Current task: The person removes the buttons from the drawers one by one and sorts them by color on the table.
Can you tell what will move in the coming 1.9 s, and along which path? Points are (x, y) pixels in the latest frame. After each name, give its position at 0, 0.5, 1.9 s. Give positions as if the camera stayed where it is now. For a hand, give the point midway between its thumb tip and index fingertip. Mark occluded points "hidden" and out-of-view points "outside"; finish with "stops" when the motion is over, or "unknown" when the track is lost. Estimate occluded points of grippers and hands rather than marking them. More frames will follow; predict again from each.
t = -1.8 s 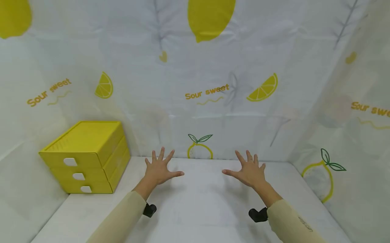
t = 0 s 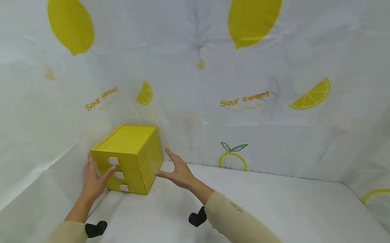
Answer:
yellow three-drawer cabinet: (129, 158) (126, 156) (147, 164)
left hand: (103, 159) (102, 153) (128, 163)
right hand: (164, 159) (145, 150) (167, 158)

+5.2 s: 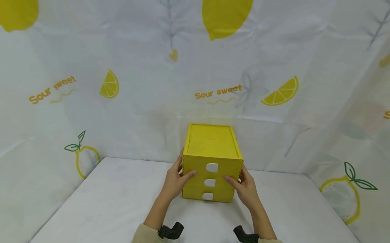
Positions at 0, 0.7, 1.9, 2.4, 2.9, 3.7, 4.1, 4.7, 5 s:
yellow drawer with white handle: (212, 166) (212, 166) (212, 164) (213, 166) (214, 171) (214, 178) (213, 181) stops
left hand: (194, 160) (192, 155) (215, 165) (216, 168) (216, 176) (216, 190) (215, 199) (211, 203) (213, 186)
right hand: (232, 169) (242, 162) (245, 150) stops

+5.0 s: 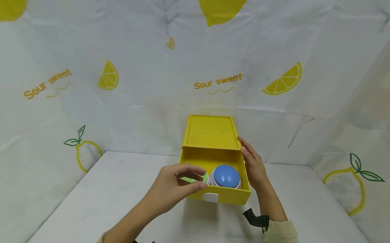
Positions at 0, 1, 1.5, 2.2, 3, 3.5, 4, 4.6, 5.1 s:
blue button with white base: (225, 177) (225, 177) (226, 177) (228, 180) (226, 177) (203, 160) (160, 149) (159, 162) (163, 168)
left hand: (210, 181) (231, 169) (233, 172) (236, 176) (236, 176) (210, 155) (163, 144) (160, 157) (165, 164)

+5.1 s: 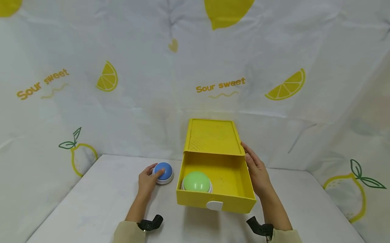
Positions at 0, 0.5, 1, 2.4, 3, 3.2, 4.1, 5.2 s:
blue button with white base: (163, 173) (165, 176) (165, 175) (177, 159) stops
left hand: (164, 168) (167, 171) (167, 175) (184, 160) (181, 158) (184, 157) (213, 173) (215, 181)

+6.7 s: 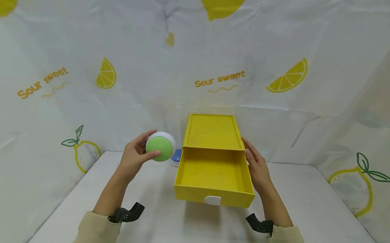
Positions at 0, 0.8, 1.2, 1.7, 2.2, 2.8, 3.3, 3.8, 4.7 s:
green button with white base: (160, 146) (164, 169) (169, 174) (168, 174) (169, 174) (173, 172) stops
left hand: (162, 142) (166, 164) (172, 169) (171, 170) (175, 174) (180, 173) (169, 157) (208, 197) (217, 195)

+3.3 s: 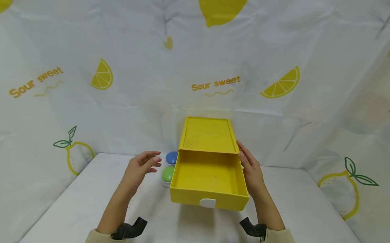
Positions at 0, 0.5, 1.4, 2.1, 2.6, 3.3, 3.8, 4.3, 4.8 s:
yellow drawer with white handle: (209, 181) (209, 181) (211, 178) (210, 165) (209, 160) stops
yellow drawer with white handle: hidden hidden hidden (208, 177) (208, 177) (208, 176) (208, 182) (208, 192) (209, 196)
left hand: (165, 159) (204, 199) (213, 197) (212, 168) (208, 169) (210, 178) (210, 185) (210, 206) (212, 201)
right hand: (244, 147) (245, 147) (245, 147) (235, 153) stops

